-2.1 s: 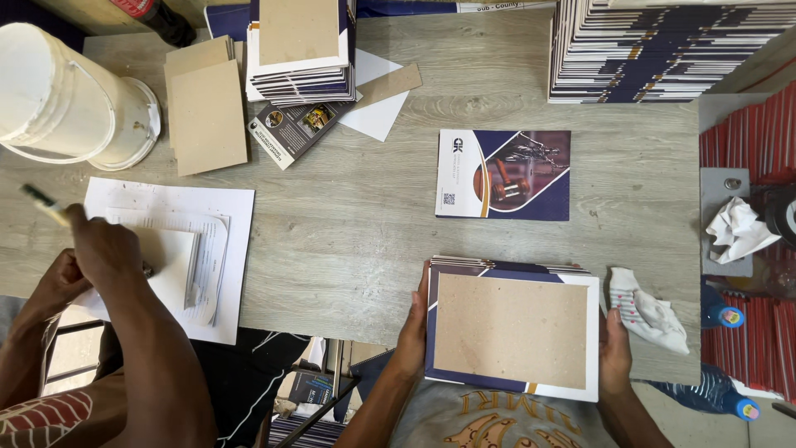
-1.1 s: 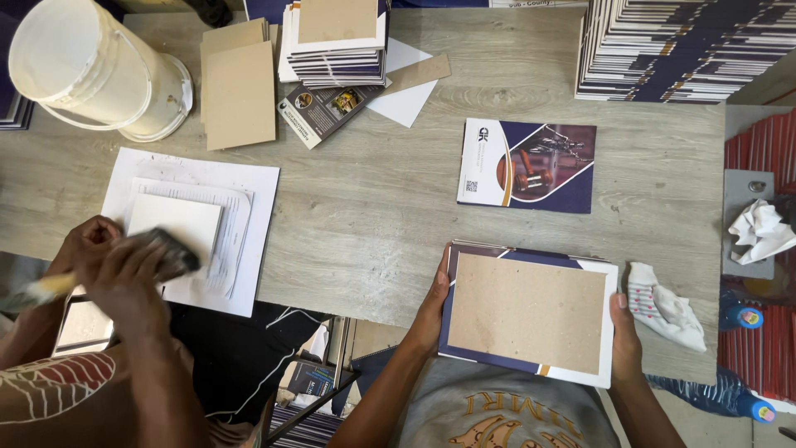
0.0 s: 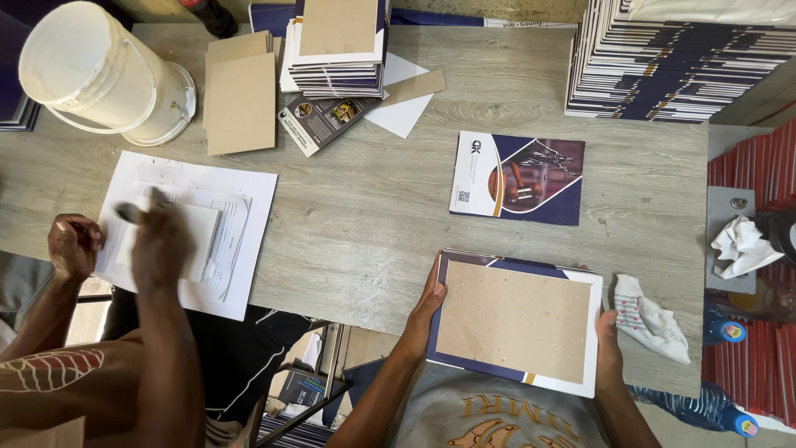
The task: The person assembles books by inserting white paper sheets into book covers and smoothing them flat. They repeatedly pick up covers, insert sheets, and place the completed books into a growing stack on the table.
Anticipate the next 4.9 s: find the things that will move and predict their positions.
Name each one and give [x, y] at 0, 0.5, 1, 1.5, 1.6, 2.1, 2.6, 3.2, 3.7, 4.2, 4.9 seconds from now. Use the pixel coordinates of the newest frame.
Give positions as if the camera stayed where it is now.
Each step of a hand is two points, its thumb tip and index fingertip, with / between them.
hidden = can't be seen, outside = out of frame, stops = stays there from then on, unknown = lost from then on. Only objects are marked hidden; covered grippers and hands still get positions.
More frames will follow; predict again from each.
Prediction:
navy and white book cover with cardboard lining: [515, 322] [502, 327] [497, 343] [505, 344] [505, 345] [505, 343] [506, 345] [509, 342] [510, 337] [522, 342] [522, 342]
white paper sheet: hidden hidden hidden hidden hidden hidden hidden hidden [244, 198] [324, 225] [356, 229]
left hand: [440, 292]/[442, 260] [425, 289]/[441, 259] [428, 288]/[440, 260] [430, 288]/[440, 262] [429, 285]/[438, 264] [428, 281]/[438, 269] [431, 273]/[432, 297] [432, 280]/[439, 276] [431, 279]/[440, 276] [342, 204]/[331, 194] [344, 211]/[346, 210]
right hand: [615, 322]/[575, 299] [618, 310]/[587, 291] [605, 305]/[584, 320] [599, 298]/[589, 289] [607, 289]/[596, 281] [616, 286]/[606, 279] [614, 285]/[604, 279] [615, 285]/[604, 279] [614, 285]/[604, 281] [615, 285]/[604, 279] [638, 291]/[625, 283]

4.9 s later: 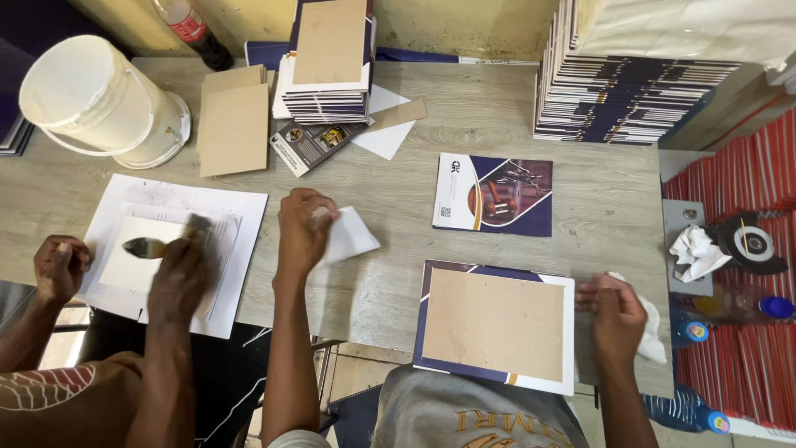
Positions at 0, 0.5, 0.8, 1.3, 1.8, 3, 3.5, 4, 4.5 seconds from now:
navy and white book cover with cardboard lining: [495, 326] [495, 326] [495, 326] [495, 326] [514, 299] [538, 324] [540, 324] [545, 323] [550, 325]
white paper sheet: [345, 235] [477, 365] [482, 377] [509, 320] [515, 312] [530, 333] [534, 333] [539, 331] [543, 335]
left hand: [333, 221]/[335, 220] [474, 330]/[476, 324] [459, 345]/[451, 342] [439, 283]/[424, 273] [450, 284]/[430, 269] [440, 289]/[451, 288] [442, 286]/[434, 317] [464, 301]/[453, 281] [457, 292]/[466, 292]
right hand: [608, 291]/[596, 285] [506, 351]/[512, 327] [536, 394]/[538, 383] [571, 298]/[577, 299] [585, 305]/[594, 287] [605, 316]/[609, 312] [610, 321]/[616, 313] [617, 318]/[624, 312] [620, 323]/[625, 318]

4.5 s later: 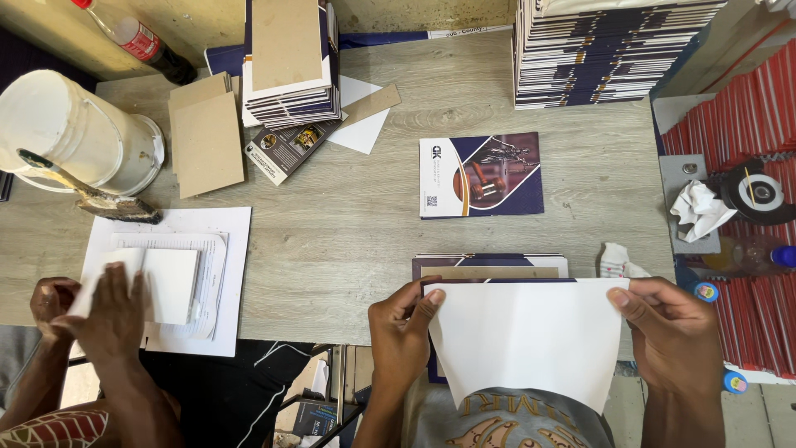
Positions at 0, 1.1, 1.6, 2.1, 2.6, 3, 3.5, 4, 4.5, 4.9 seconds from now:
navy and white book cover with cardboard lining: [524, 340] [537, 330] [494, 269] [461, 291] [472, 289] [467, 291] [459, 307] [440, 313] [485, 302] [483, 303]
white paper sheet: [526, 340] [528, 334] [497, 272] [479, 295] [486, 294] [484, 297] [491, 299] [482, 305] [491, 297] [493, 299]
white sock used as a wiping cloth: [619, 264] [619, 264] [619, 264] [619, 264] [615, 286] [518, 225] [363, 414] [424, 344] [495, 290] [546, 251]
left hand: [440, 297]/[451, 294] [436, 283]/[435, 311] [429, 300]/[417, 265] [535, 332]/[511, 279] [567, 393]/[539, 312] [562, 383]/[541, 313] [567, 389]/[541, 320] [385, 276]/[430, 257] [382, 279]/[419, 259] [377, 280]/[404, 257]
right hand: [619, 302]/[624, 296] [627, 283]/[625, 295] [583, 320]/[575, 312] [565, 336]/[592, 336] [625, 280]/[623, 289] [532, 247]/[531, 254] [417, 406]/[435, 410] [441, 363]/[453, 374] [446, 253]/[460, 258] [544, 266]/[560, 285]

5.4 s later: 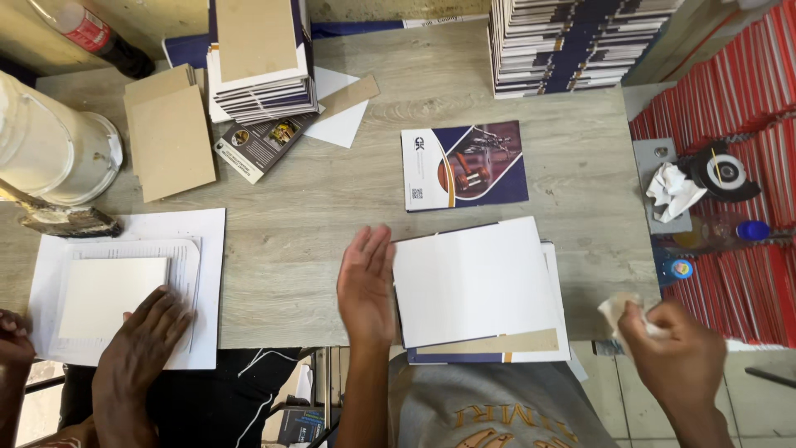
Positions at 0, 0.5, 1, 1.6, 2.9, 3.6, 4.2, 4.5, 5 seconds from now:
navy and white book cover with cardboard lining: [473, 281] [477, 280] [477, 275] [457, 168] [470, 162] [471, 153] [456, 179] stops
white paper sheet: [473, 281] [477, 280] [477, 275] [457, 168] hidden hidden [456, 179] [459, 177] [463, 180]
white sock used as a wiping cloth: [624, 317] [481, 227] hidden hidden hidden hidden [575, 253] stops
printed book cover with gavel picture: [464, 165] [464, 165] [464, 165] [464, 165] [471, 159] [472, 151] hidden hidden hidden
left hand: [362, 262]/[366, 233] [416, 252]/[416, 243] [393, 236]/[414, 243] [416, 160]/[401, 158] [414, 176]/[419, 174] [419, 177]/[421, 179] [410, 169]/[400, 160] [446, 179]/[432, 151] [454, 184]/[445, 155]
right hand: [624, 315]/[636, 341] [464, 249]/[481, 242] [558, 237]/[550, 232] [507, 175]/[521, 163] [515, 172]/[524, 167] [465, 169]/[455, 167] [511, 156]/[508, 142] [490, 168]/[498, 142] [480, 194]/[487, 160]

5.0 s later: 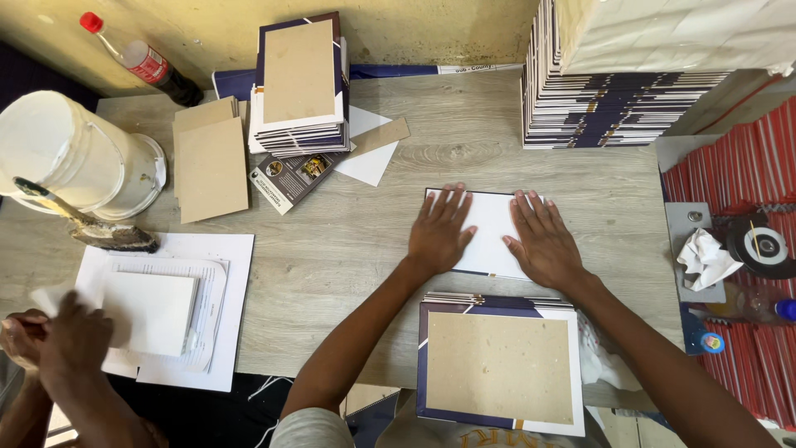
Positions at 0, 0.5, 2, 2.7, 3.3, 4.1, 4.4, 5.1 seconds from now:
navy and white book cover with cardboard lining: [499, 367] [499, 367] [499, 367] [499, 367] [499, 367] [499, 367] [505, 391] [521, 395]
white paper sheet: hidden [150, 294] [308, 270] [352, 259] outside [502, 388] [506, 393] [524, 397]
left hand: [479, 236]/[471, 205] [452, 228]/[430, 197] [323, 243]/[310, 234] [357, 268]/[356, 262] [421, 403]/[419, 397] [433, 339]/[416, 309] [431, 330]/[426, 334] [439, 347]/[442, 333]
right hand: [504, 246]/[513, 212] [585, 324]/[592, 283] [583, 275]/[575, 264] [586, 288]/[592, 268] outside/[576, 445] [570, 357]/[578, 332] [584, 343]/[592, 327] [615, 343]/[612, 345]

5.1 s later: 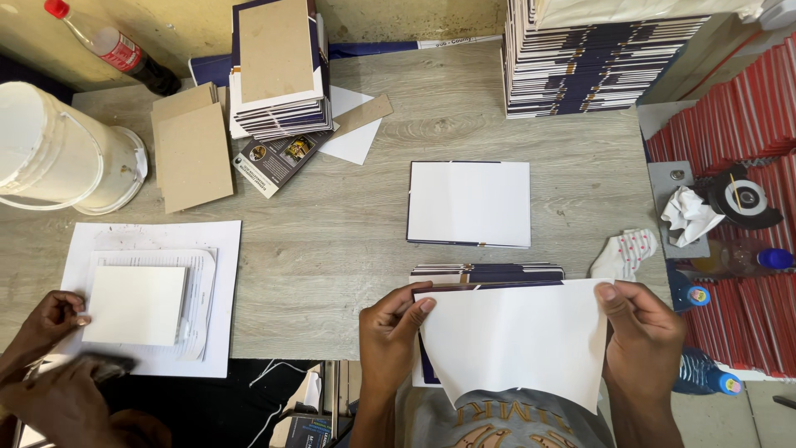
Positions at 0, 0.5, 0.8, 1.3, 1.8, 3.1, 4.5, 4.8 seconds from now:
navy and white book cover with cardboard lining: [512, 341] [515, 344] [517, 348] [511, 340] [493, 305] [485, 328] stops
white paper sheet: [515, 341] [515, 344] [518, 348] [512, 341] [495, 306] [483, 328] stops
white sock used as a wiping cloth: [624, 256] [624, 256] [624, 256] [624, 256] [624, 256] [566, 274] [530, 321] [451, 336]
left hand: [431, 307]/[434, 294] [425, 302]/[427, 323] [425, 303]/[423, 329] [422, 304]/[429, 302] [418, 333]/[414, 293] [561, 414]/[528, 326] [498, 367]/[507, 331] [412, 299]/[430, 271]
right hand: [604, 293]/[602, 297] [610, 294]/[609, 299] [613, 293]/[611, 298] [609, 293]/[599, 304] [587, 342]/[569, 336] [569, 281]/[581, 275] [552, 342]/[549, 332] [446, 367]/[458, 370]

